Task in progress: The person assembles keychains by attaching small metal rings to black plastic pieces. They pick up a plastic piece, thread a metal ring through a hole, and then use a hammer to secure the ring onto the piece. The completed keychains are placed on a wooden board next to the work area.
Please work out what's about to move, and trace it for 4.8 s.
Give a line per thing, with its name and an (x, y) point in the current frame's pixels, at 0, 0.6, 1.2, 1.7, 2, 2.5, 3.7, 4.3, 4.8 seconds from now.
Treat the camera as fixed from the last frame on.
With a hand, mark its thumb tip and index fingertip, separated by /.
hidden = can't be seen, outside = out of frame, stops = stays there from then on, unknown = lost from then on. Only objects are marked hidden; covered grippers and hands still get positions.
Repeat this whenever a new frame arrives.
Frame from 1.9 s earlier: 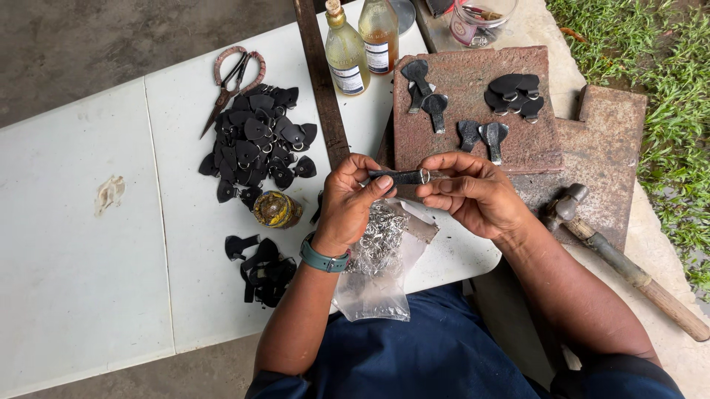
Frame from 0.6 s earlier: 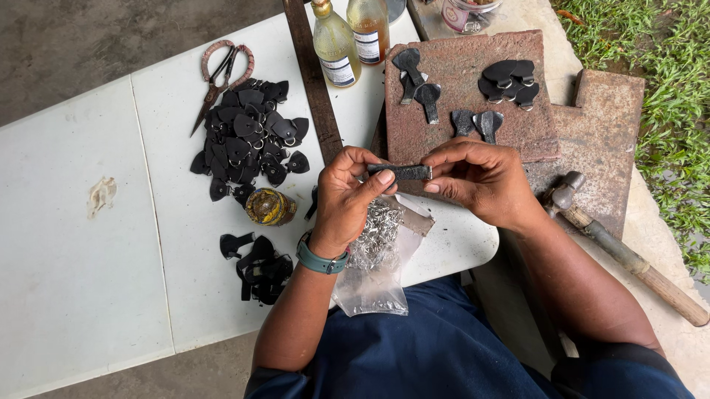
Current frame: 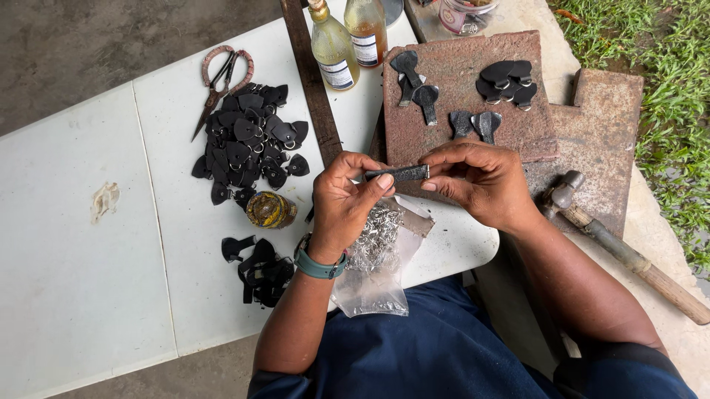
black leather key tab: (394, 174) (392, 176) (393, 190) (395, 181) (406, 175) (406, 169) (406, 175) (450, 191) (477, 160)
left hand: (388, 177)/(379, 169) (390, 180)/(388, 161) (411, 191)/(410, 171) (401, 184)/(400, 171) (402, 183)/(399, 170) (409, 177)/(411, 171) (406, 180)/(405, 179) (448, 198)/(446, 192) (473, 166)/(471, 157)
right hand: (429, 187)/(426, 165) (430, 189)/(425, 166) (427, 193)/(421, 170) (419, 197)/(415, 175) (423, 197)/(415, 170) (428, 185)/(425, 166) (433, 181)/(431, 171) (460, 205)/(468, 172) (491, 166)/(500, 134)

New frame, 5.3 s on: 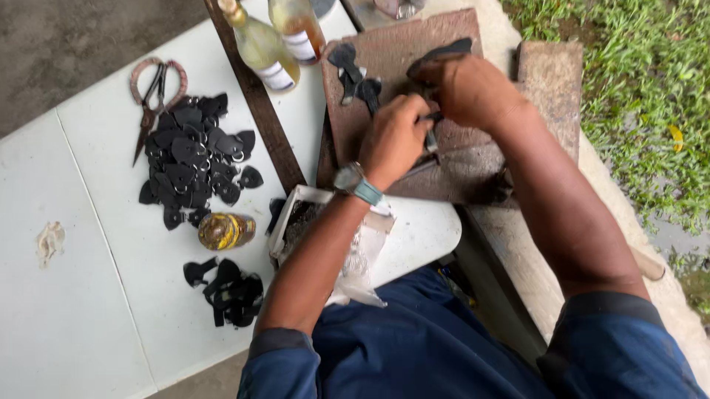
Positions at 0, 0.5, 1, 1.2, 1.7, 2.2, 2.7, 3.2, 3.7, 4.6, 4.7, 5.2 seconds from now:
black leather key tab: (429, 124) (334, 166) (289, 193) (290, 191) (296, 190) (305, 187) (332, 187) (335, 189) (343, 186) (352, 198) (352, 198) (347, 189)
left hand: (428, 123)/(425, 112) (327, 169)/(322, 159) (286, 197)/(274, 185) (287, 195)/(278, 186) (292, 197)/(282, 187) (300, 193)/(291, 183) (321, 192)/(313, 181) (329, 195)/(320, 182) (337, 193)/(335, 181) (338, 190)/(355, 197) (338, 191)/(356, 197) (352, 197)/(352, 193)
right hand: (435, 88)/(416, 71) (401, 173)/(409, 169) (340, 267)/(332, 258) (349, 266)/(334, 260) (345, 262)/(328, 259) (361, 211)/(349, 204) (402, 186)/(376, 170) (402, 187)/(371, 169) (383, 187)/(370, 170) (373, 201)/(371, 168) (373, 200)/(371, 168) (368, 197)/(372, 164)

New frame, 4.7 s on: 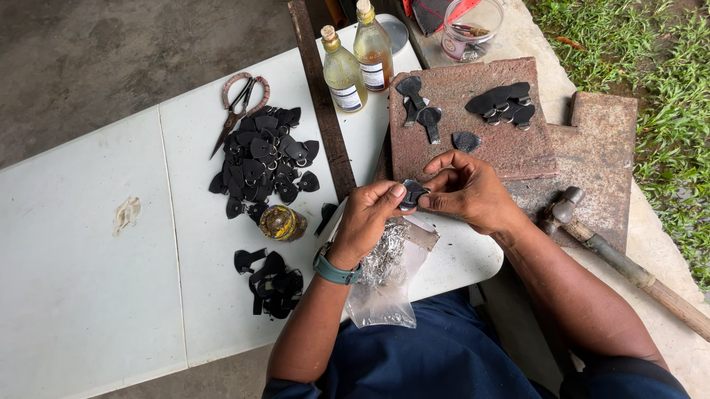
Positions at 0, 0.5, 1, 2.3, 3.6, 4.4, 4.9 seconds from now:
black leather key tab: (412, 194) (409, 185) (407, 186) (425, 190) (495, 103) stops
black leather key tab: (465, 141) (465, 141) (465, 141) (465, 141) (418, 158) (353, 214) (356, 215)
left hand: (400, 186)/(412, 196) (411, 194)/(410, 192) (409, 194)/(407, 189) (427, 199)/(427, 196) (423, 166)/(412, 160) (355, 215)/(356, 202) (377, 218)/(372, 206)
right hand: (427, 202)/(429, 173) (424, 197)/(432, 167) (427, 199)/(434, 162) (437, 204)/(442, 167) (438, 173)/(441, 158) (389, 271)/(386, 266) (406, 222)/(397, 213)

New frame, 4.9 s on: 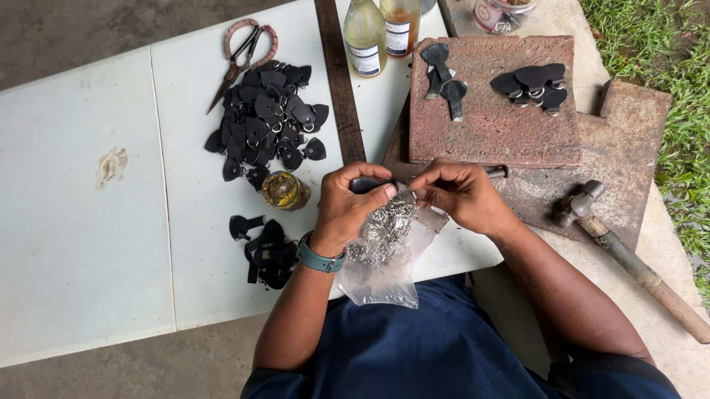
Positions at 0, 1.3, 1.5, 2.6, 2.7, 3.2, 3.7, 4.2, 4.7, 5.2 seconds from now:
black leather key tab: (368, 185) (396, 182) (393, 177) (387, 177) (385, 176) (388, 177) (394, 176) (400, 179) (394, 175) (393, 178)
small metal D-ring: hidden (422, 176) (414, 179) (436, 173) (437, 173) (420, 180) (421, 183) (426, 180) (418, 170) (421, 182)
left hand: (391, 191)/(386, 177) (397, 183)/(406, 169) (400, 180)/(407, 164) (409, 181)/(404, 172) (407, 179)/(402, 170) (408, 177)/(402, 173) (405, 179)/(394, 162) (409, 179)/(398, 169) (407, 175)/(404, 165) (413, 176)/(412, 165)
right hand: (420, 197)/(412, 187) (427, 194)/(420, 168) (422, 192)/(415, 171) (442, 174)/(437, 165) (447, 177)/(438, 163) (434, 191)/(417, 171) (423, 198)/(416, 177) (424, 192)/(420, 176) (426, 177)/(426, 165) (426, 181)/(431, 171)

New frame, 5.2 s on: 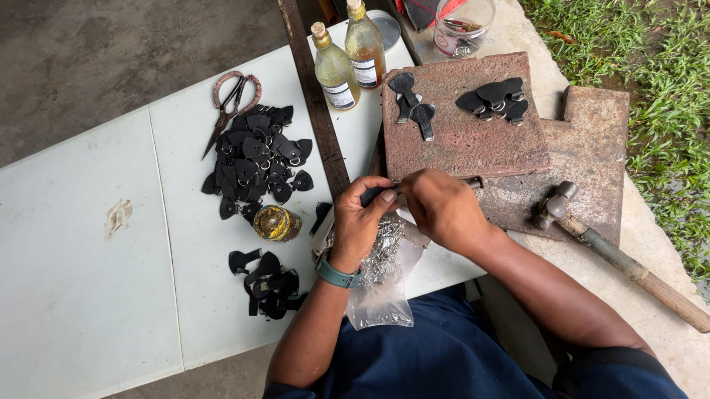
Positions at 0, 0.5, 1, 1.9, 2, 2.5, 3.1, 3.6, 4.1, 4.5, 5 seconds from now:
black leather key tab: (376, 195) (389, 212) (392, 218) (401, 189) (401, 184) (398, 189) (398, 192) (399, 190) (418, 193) (459, 204) (516, 113)
small metal D-ring: (401, 196) (404, 207) (407, 217) (413, 190) (413, 188) hidden hidden hidden hidden hidden hidden
left hand: (395, 192)/(394, 181) (413, 219)/(405, 196) (409, 226)/(402, 207) (401, 198)/(407, 171) (399, 191)/(398, 173) (399, 189)/(404, 188) (384, 184)/(401, 189) (400, 196)/(401, 192) (422, 203)/(421, 198) (459, 209)/(443, 211) (431, 100)/(424, 75)
right hand: (408, 195)/(410, 185) (416, 205)/(427, 178) (426, 214)/(430, 187) (434, 192)/(431, 182) (432, 191)/(427, 183) (419, 194)/(415, 182) (418, 191)/(418, 184) (423, 194)/(417, 182) (434, 208)/(437, 171) (467, 214)/(476, 184) (515, 133)/(510, 124)

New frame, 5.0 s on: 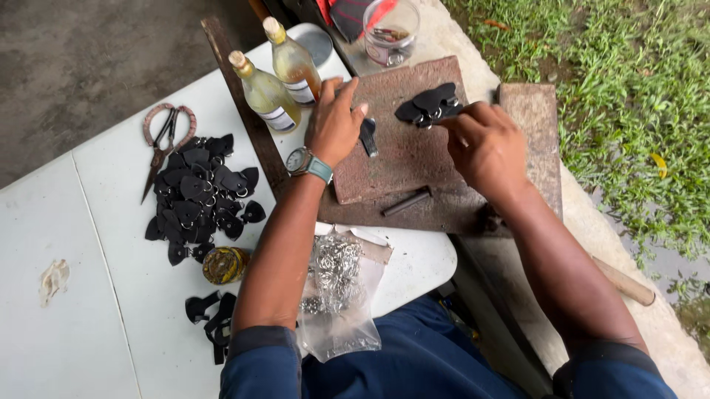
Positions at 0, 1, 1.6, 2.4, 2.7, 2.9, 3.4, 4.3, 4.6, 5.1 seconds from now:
black leather key tab: (449, 114) (447, 133) stops
black leather key tab: (368, 134) (389, 152) (355, 167) (319, 222) (306, 217) (310, 215) (289, 222) (307, 229) (315, 231) (323, 232)
left hand: (367, 107)/(356, 82) (397, 161)/(384, 149) (352, 163)/(352, 152) (328, 220)/(324, 207) (315, 214)/(313, 203) (319, 212)/(315, 201) (300, 221)/(294, 208) (309, 228)/(305, 218) (316, 230)/(315, 218) (323, 231)/(321, 216)
right hand: (451, 135)/(444, 126) (427, 160)/(432, 157) (362, 266)/(376, 261) (345, 271)/(343, 263) (336, 283)/(332, 275) (337, 274)/(333, 268) (347, 227)/(345, 218) (372, 215)/(343, 204) (360, 224)/(341, 212) (358, 227)/(349, 211)

